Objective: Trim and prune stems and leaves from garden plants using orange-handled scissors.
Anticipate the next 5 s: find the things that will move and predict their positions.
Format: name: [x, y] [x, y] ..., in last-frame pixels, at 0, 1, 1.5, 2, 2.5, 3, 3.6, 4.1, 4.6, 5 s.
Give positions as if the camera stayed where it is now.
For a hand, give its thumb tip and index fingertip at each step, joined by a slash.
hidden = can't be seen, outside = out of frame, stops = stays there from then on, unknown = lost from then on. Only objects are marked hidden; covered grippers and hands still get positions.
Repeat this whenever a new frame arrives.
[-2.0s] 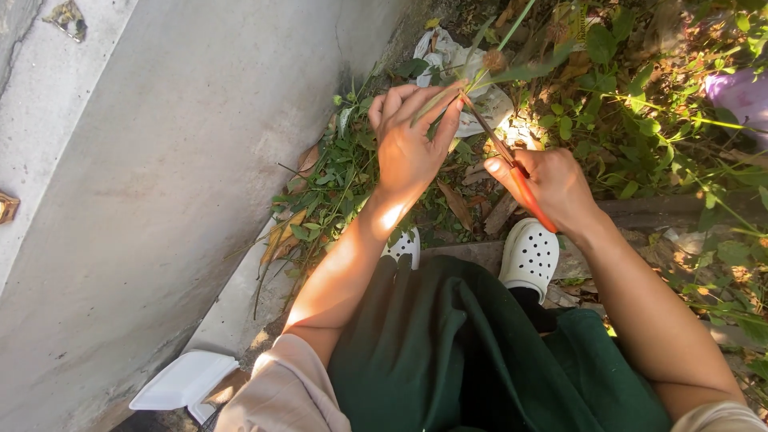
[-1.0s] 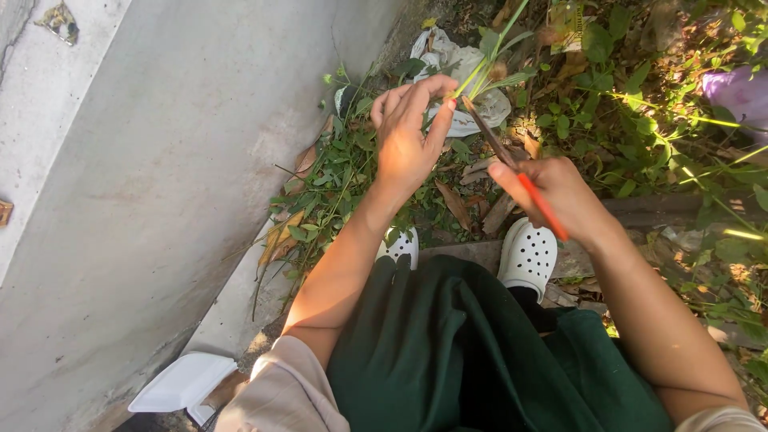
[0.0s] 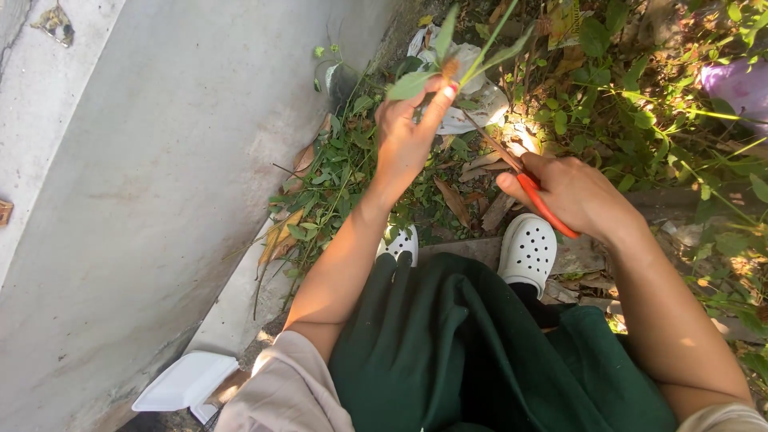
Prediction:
orange-handled scissors: [520, 173] [451, 194] [436, 199] [472, 169] [500, 150] [508, 148] [513, 145] [506, 152] [512, 147] [509, 145]
long green leafy stem: [470, 72] [469, 81] [468, 78] [472, 80] [470, 74] [472, 74] [478, 78] stops
left hand: [452, 94]/[447, 87] [443, 90]/[443, 90] [440, 86]/[452, 95] [444, 90]/[455, 93] [444, 92]/[439, 88] [444, 100]/[437, 94] [455, 107]/[448, 82] [467, 111]/[449, 63] [476, 119]/[454, 72] [467, 112]/[453, 72]
right hand: [500, 180]/[533, 185] [438, 213]/[458, 188] [422, 226]/[442, 189] [450, 175]/[469, 175] [474, 151]/[512, 156] [480, 152]/[513, 150] [483, 152]/[531, 165] [475, 161]/[522, 171] [481, 151]/[526, 164] [479, 151]/[530, 164]

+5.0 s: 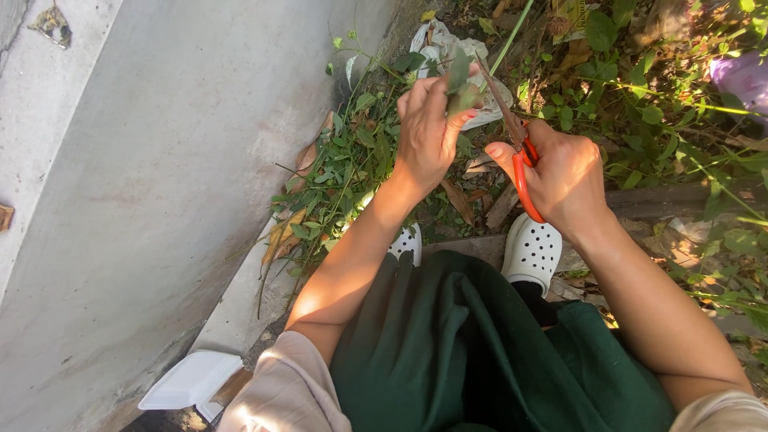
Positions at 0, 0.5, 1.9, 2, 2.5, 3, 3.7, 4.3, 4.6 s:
left hand: [475, 108]/[461, 67] [437, 87]/[450, 75] [448, 96]/[457, 94] [452, 98]/[459, 96] [469, 114]/[456, 82] [454, 107]/[450, 89] [461, 112]/[463, 90] [461, 112]/[465, 93] [454, 109]/[458, 92]
right hand: [487, 148]/[539, 162] [490, 156]/[533, 153] [484, 158]/[526, 148] [483, 160]/[525, 146] [484, 161]/[529, 159] [490, 160]/[539, 168] [484, 160]/[531, 148] [484, 165]/[536, 167] [490, 155]/[536, 154]

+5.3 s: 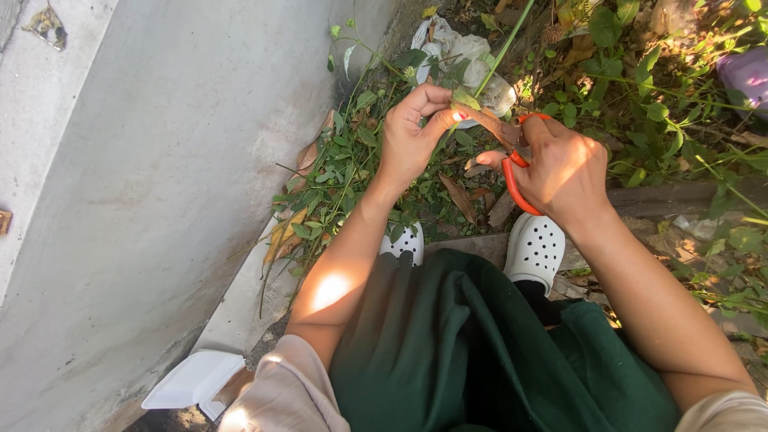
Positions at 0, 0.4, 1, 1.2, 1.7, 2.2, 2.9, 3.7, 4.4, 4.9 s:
orange-handled scissors: [509, 143] [507, 147] [509, 144] [520, 137] [509, 140] [507, 147] [503, 150] [512, 145] [507, 151] [530, 137]
left hand: [459, 112]/[456, 100] [466, 114]/[463, 79] [455, 112]/[463, 101] [449, 103]/[459, 91] [459, 114]/[461, 102] [465, 112]/[461, 98] [459, 110]/[460, 99] [463, 114]/[459, 111] [464, 112]/[460, 103] [454, 101]/[456, 95]
right hand: [477, 161]/[528, 141] [477, 163]/[530, 156] [482, 159]/[535, 167] [491, 150]/[536, 156] [478, 159]/[530, 142] [479, 160]/[527, 160] [477, 162]/[524, 171] [479, 162]/[535, 151] [481, 162]/[528, 165] [505, 138]/[530, 157]

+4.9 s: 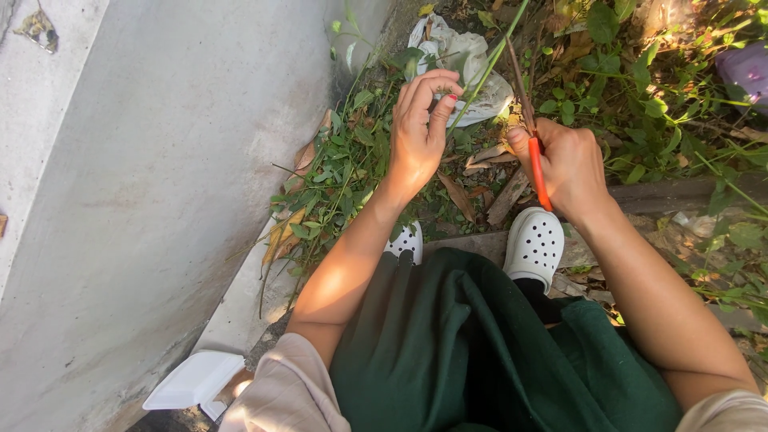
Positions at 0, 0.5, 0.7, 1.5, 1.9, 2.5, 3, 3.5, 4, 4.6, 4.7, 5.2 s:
orange-handled scissors: [532, 132] [543, 121] [534, 135] [502, 154] [501, 148] [500, 144] [506, 151] [500, 154] [501, 153] [498, 154] [498, 154] [508, 152]
long green leafy stem: [485, 76] [490, 77] [474, 71] [472, 79] [476, 79] [470, 77] [465, 63] [468, 71] stops
left hand: [454, 96]/[456, 91] [478, 121]/[453, 88] [460, 107]/[446, 70] [457, 114]/[441, 58] [459, 118]/[443, 58] [457, 109]/[444, 58] [443, 103]/[450, 73] [441, 114]/[455, 80] stops
right hand: [506, 133]/[532, 152] [526, 119]/[533, 158] [526, 122]/[531, 176] [513, 126]/[497, 193] [512, 120]/[503, 184] [505, 121]/[510, 179] [505, 135]/[518, 193] [493, 149]/[514, 198] [495, 147]/[517, 197] [501, 137]/[509, 193] [501, 136]/[510, 192] [507, 144]/[519, 196]

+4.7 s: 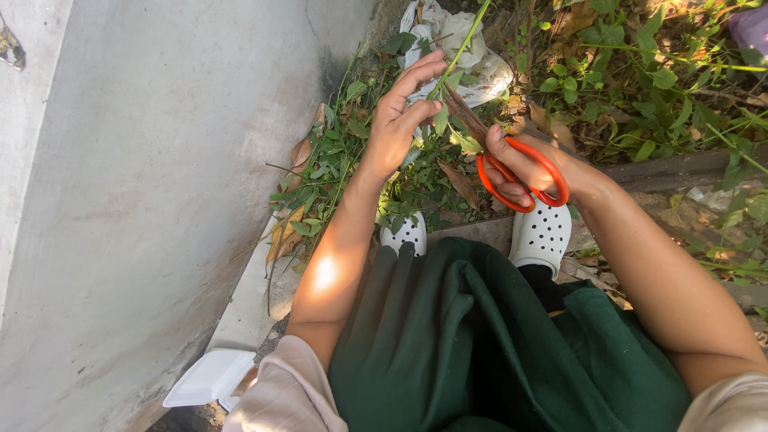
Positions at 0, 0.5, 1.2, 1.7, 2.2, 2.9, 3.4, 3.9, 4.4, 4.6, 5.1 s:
orange-handled scissors: [492, 144] [501, 142] [439, 151] [423, 142] [475, 131] [488, 138] [480, 126] [483, 120] [491, 126] [501, 120] [489, 113]
long green leafy stem: [455, 60] [450, 59] [455, 56] [438, 54] [442, 57] [424, 41] [431, 40] [447, 8] [467, 42] [466, 33] [464, 10]
left hand: [432, 105]/[445, 69] [427, 105]/[440, 66] [437, 99]/[443, 62] [416, 97]/[423, 53] [428, 95]/[430, 56] [404, 80]/[414, 46] [409, 81]/[417, 50] [408, 79]/[418, 46] [468, 65]/[467, 72] [455, 44]/[460, 55] [444, 55]/[452, 16]
right hand: [493, 126]/[507, 182] [499, 134]/[517, 186] [413, 190]/[459, 158] [396, 172]/[439, 155] [450, 152]/[463, 140] [484, 140]/[500, 173] [472, 127]/[491, 162] [473, 119]/[497, 159] [481, 121]/[506, 160] [486, 116]/[514, 152] [467, 105]/[503, 141]

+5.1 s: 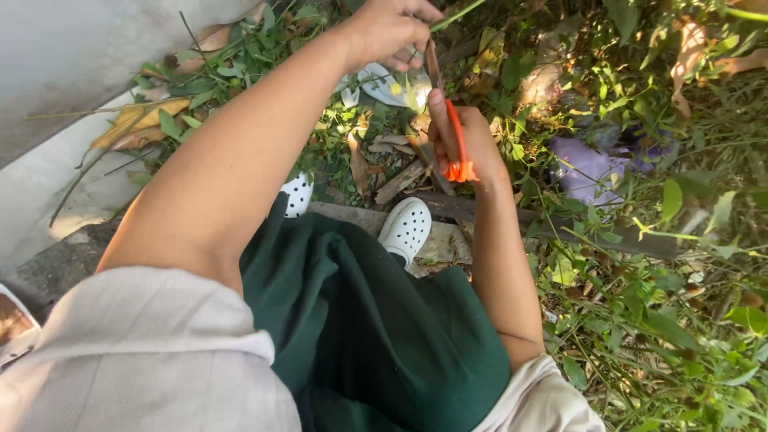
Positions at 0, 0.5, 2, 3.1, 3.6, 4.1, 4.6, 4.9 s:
orange-handled scissors: [443, 108] [428, 88] [436, 137] [443, 135] [444, 130] [436, 133] [440, 129] [447, 127]
long green leafy stem: [456, 17] outside [457, 14] [461, 15] [460, 14] [464, 20] [466, 25] [460, 6]
left hand: [425, 40]/[442, 16] [411, 5]/outside [428, 45]/[434, 20] [431, 45]/[436, 22] [431, 44]/[436, 22] [435, 51]/[437, 28] [437, 53]/[441, 33] [430, 28]/[441, 1]
right hand: [435, 89]/[437, 138] [425, 78]/[424, 127] [447, 111]/[423, 166] [459, 108]/[428, 168] [454, 114]/[439, 167] [443, 113]/[427, 169] [443, 108]/[435, 167] [448, 115]/[439, 167]

